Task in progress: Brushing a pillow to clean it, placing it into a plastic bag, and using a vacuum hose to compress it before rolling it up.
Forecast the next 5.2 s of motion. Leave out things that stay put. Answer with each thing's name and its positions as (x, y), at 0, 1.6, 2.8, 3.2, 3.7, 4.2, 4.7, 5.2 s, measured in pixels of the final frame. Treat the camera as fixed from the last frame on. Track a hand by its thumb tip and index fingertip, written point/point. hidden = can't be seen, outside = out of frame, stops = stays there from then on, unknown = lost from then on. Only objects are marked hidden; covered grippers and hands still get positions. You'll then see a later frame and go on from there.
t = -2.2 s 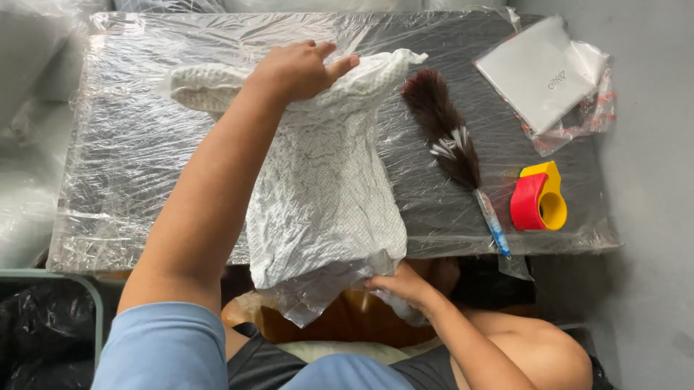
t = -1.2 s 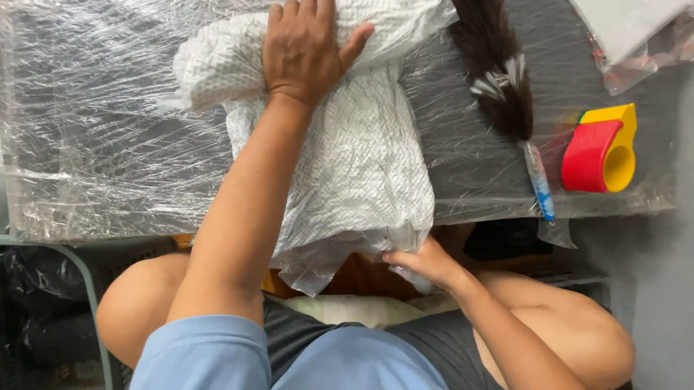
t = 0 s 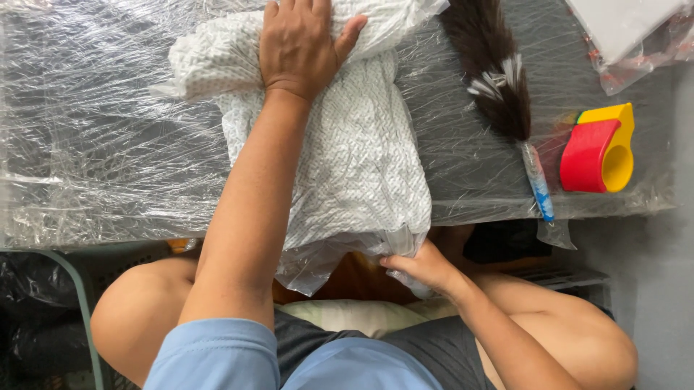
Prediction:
white pillow in clear plastic bag: (342, 130) (364, 143) (324, 133) (333, 136) (325, 129) (328, 129) (337, 127) (337, 141)
left hand: (364, 10)/outside outside unknown

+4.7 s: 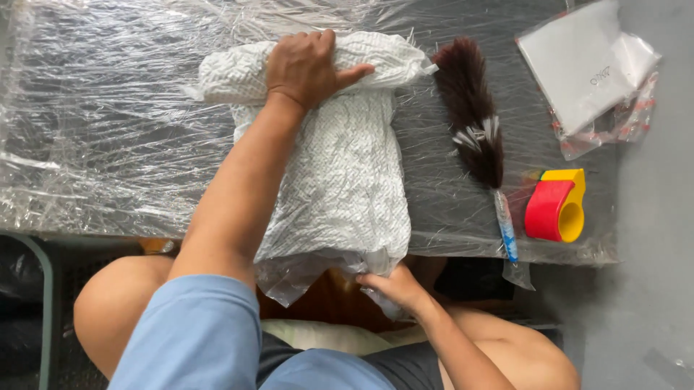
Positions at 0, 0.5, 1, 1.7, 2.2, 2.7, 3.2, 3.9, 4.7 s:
white pillow in clear plastic bag: (336, 152) (334, 163) (346, 160) (324, 152) (322, 147) (322, 151) (343, 170) (336, 183) (327, 184)
left hand: (373, 64)/(319, 56) (400, 62)/(361, 8) (392, 71)/(364, 51) (300, 44)/(263, 51) (300, 39)/(276, 31) (342, 89)/(308, 58) (353, 149)/(314, 95) (379, 153)/(342, 76) (385, 204)/(357, 157)

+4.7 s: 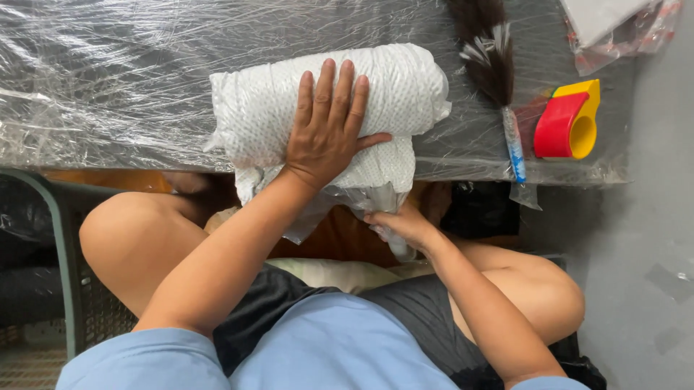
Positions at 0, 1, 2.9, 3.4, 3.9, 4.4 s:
white pillow in clear plastic bag: (331, 114) (340, 140) (341, 78) (345, 71) (342, 65) (349, 86)
vacuum hose with grey nozzle: (396, 241) (396, 246) (385, 234) (384, 233) (388, 234) (392, 235)
left hand: (392, 132)/(363, 76) (388, 205)/(386, 166) unknown
right hand: (369, 219)/(369, 216) (373, 219)/(373, 209) (352, 217)/(366, 206) (364, 216)/(361, 211) (364, 214)/(362, 216) (368, 207)/(365, 205)

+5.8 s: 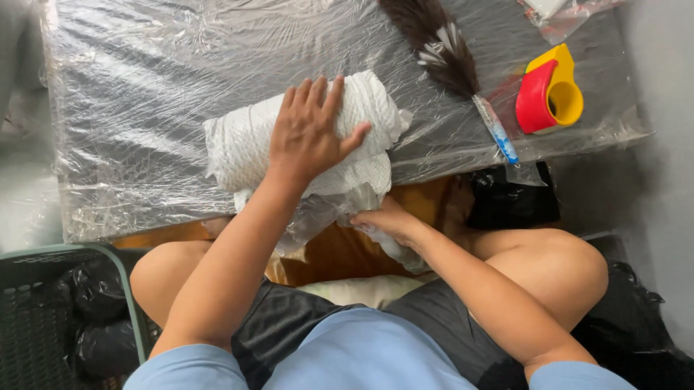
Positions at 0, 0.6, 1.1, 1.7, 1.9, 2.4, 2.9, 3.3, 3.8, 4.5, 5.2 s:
white pillow in clear plastic bag: (314, 141) (300, 153) (299, 145) (297, 103) (302, 105) (288, 107) (267, 115) (260, 106) (248, 103) (253, 92) (268, 82)
vacuum hose with grey nozzle: (393, 245) (393, 247) (390, 250) (380, 243) (378, 244) (376, 244) (354, 234) (352, 224) (357, 227) (300, 234) (345, 231)
left hand: (367, 122)/(339, 75) (376, 163)/(344, 119) (371, 130)/(338, 80) (317, 110)/(285, 65) (316, 134)/(297, 108) (380, 235)/(362, 214) (351, 233)/(354, 223) (349, 235)/(343, 213) (358, 261)/(351, 233) (293, 257)/(310, 251) (341, 262)/(346, 265)
right hand: (350, 220)/(355, 213) (350, 222)/(356, 219) (352, 223)/(352, 221) (338, 216)/(344, 210) (336, 220)/(342, 214) (331, 209)/(339, 207) (311, 189)/(320, 200) (307, 173)/(317, 186) (301, 157)/(314, 167) (329, 171)/(335, 148) (360, 131)/(377, 134)

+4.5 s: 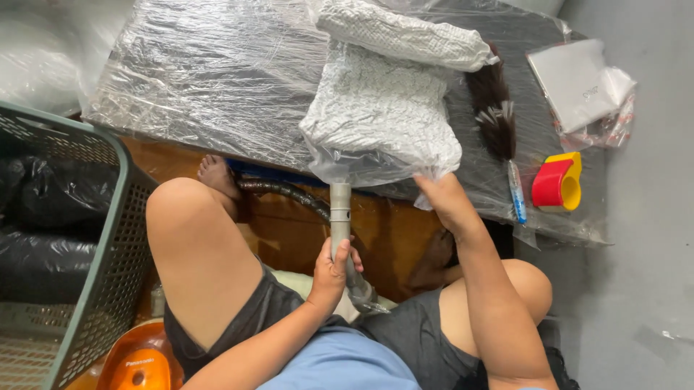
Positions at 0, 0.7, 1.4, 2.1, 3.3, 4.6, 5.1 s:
white pillow in clear plastic bag: (385, 92) (388, 91) (387, 93) (387, 94) (391, 90) (392, 104) (367, 85)
vacuum hose with grey nozzle: (340, 225) (364, 245) (301, 188) (389, 192) stops
left hand: (345, 239)/(355, 241) (384, 261)/(380, 268) (315, 178)/(323, 182) (358, 192)/(361, 197) outside (364, 103)/(341, 126) (371, 85)/(350, 84)
right hand: (413, 180)/(418, 166) (444, 163)/(450, 171) (441, 171)/(443, 182) (445, 178)/(448, 185) (432, 182)/(444, 186) (459, 181)/(490, 154) (437, 167)/(467, 143)

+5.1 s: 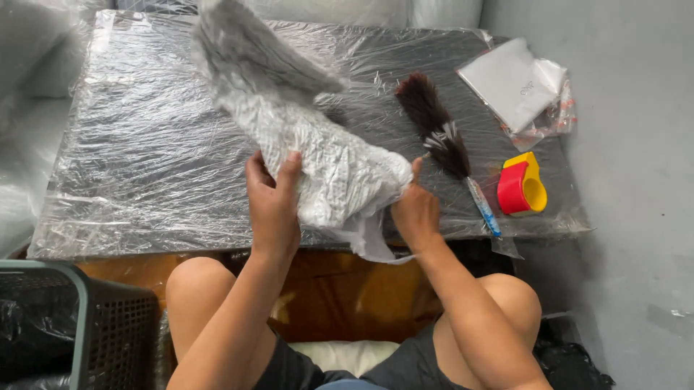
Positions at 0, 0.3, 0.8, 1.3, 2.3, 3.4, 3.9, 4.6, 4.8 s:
white pillow in clear plastic bag: (304, 141) (322, 115) (316, 123) (270, 93) (328, 125) (329, 116) (323, 124) (331, 125) (333, 128)
left hand: (300, 153)/(282, 152) (339, 167)/(336, 157) (261, 137)/(273, 141) (385, 149)/(326, 93) (276, 135)/(254, 136) (271, 159)/(244, 166) (324, 213)/(327, 216) (374, 189)/(370, 200) (374, 189)/(370, 198)
right hand: (401, 193)/(423, 161) (341, 215)/(340, 222) (347, 223)/(351, 216) (369, 215)/(373, 219) (381, 202)/(389, 214) (377, 205)/(383, 218) (375, 207)/(379, 218) (387, 211)/(394, 207) (389, 213)/(397, 206)

